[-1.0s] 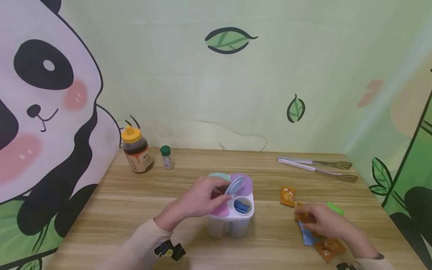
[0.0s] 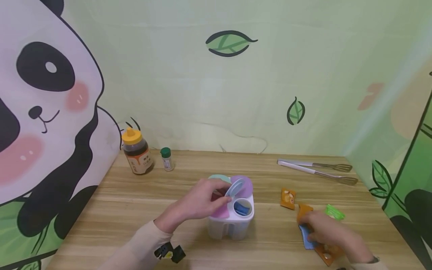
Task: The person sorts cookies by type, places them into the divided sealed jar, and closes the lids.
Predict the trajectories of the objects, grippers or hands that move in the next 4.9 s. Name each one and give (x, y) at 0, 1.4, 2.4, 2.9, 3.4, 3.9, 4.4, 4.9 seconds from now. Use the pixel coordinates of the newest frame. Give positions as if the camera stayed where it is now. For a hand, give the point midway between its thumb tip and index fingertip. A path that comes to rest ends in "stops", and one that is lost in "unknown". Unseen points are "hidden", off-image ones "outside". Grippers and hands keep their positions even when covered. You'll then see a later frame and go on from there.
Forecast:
blue cookie packet: (307, 238) (297, 225) (284, 211) (277, 203) (268, 200) (256, 200) (248, 203) (245, 205)
right hand: (292, 226) (288, 219) (279, 203) (274, 195) (269, 192) (258, 192) (249, 195) (245, 196)

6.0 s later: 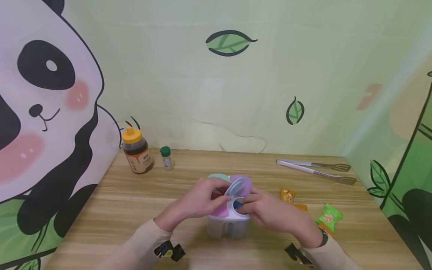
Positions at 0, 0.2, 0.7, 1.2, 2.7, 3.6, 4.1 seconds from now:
light blue flip lid: (235, 187) (235, 188) (236, 190) (240, 193) (243, 206) (246, 208) (247, 209)
left hand: (230, 189) (230, 189) (231, 190) (232, 192) (236, 206) (230, 206) (235, 207)
right hand: (238, 206) (240, 208) (239, 206) (248, 201) (274, 181) (277, 188) (277, 189)

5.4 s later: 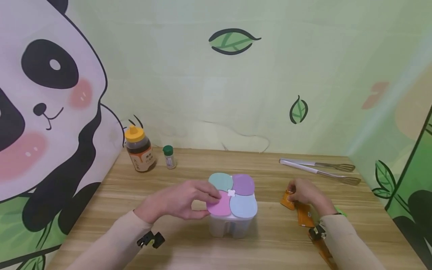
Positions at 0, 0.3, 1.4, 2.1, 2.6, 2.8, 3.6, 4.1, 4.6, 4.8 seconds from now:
pink flip lid: (219, 204) (219, 204) (220, 204) (220, 200) (221, 195) (222, 191) (227, 186) stops
orange cookie packet: (288, 200) (288, 200) (287, 201) (288, 200) (287, 201) (286, 201) (280, 190) (258, 195) (228, 201) (224, 203)
left hand: (213, 202) (212, 201) (208, 203) (209, 199) (213, 191) (215, 186) (220, 178) stops
right hand: (280, 191) (280, 191) (280, 192) (280, 191) (280, 191) (280, 191) (277, 184) (258, 188) (230, 196) (224, 198)

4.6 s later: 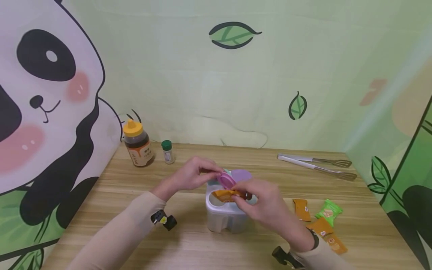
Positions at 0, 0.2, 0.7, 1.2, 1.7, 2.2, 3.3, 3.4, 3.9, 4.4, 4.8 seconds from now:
orange cookie packet: (227, 196) (223, 198) (216, 198) (216, 199) (215, 202) hidden (219, 202) stops
right hand: (229, 191) (224, 193) (215, 194) (219, 198) (218, 199) (217, 202) (230, 190) (241, 185) (264, 173) (276, 176) (283, 180)

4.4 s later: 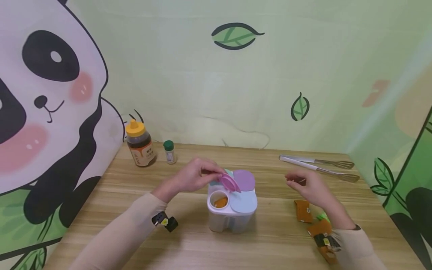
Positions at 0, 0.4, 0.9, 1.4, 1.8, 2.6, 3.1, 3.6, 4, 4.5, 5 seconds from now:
orange cookie packet: (304, 211) (304, 211) (304, 211) (304, 211) (305, 210) (304, 209) (304, 208) (301, 205) (297, 201) (291, 193) (285, 190)
right hand: (278, 177) (285, 181) (288, 186) (289, 194) (291, 198) (292, 201) (294, 199) (293, 195) (291, 190) (286, 184) (281, 181)

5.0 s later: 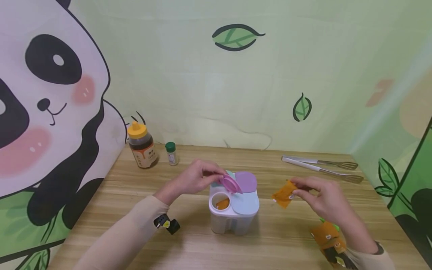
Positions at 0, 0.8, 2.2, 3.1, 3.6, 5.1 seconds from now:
orange cookie packet: (285, 194) (264, 195) (226, 199) (218, 202) (220, 206) (225, 205)
right hand: (283, 183) (267, 190) (230, 195) (221, 202) (225, 207) (235, 198)

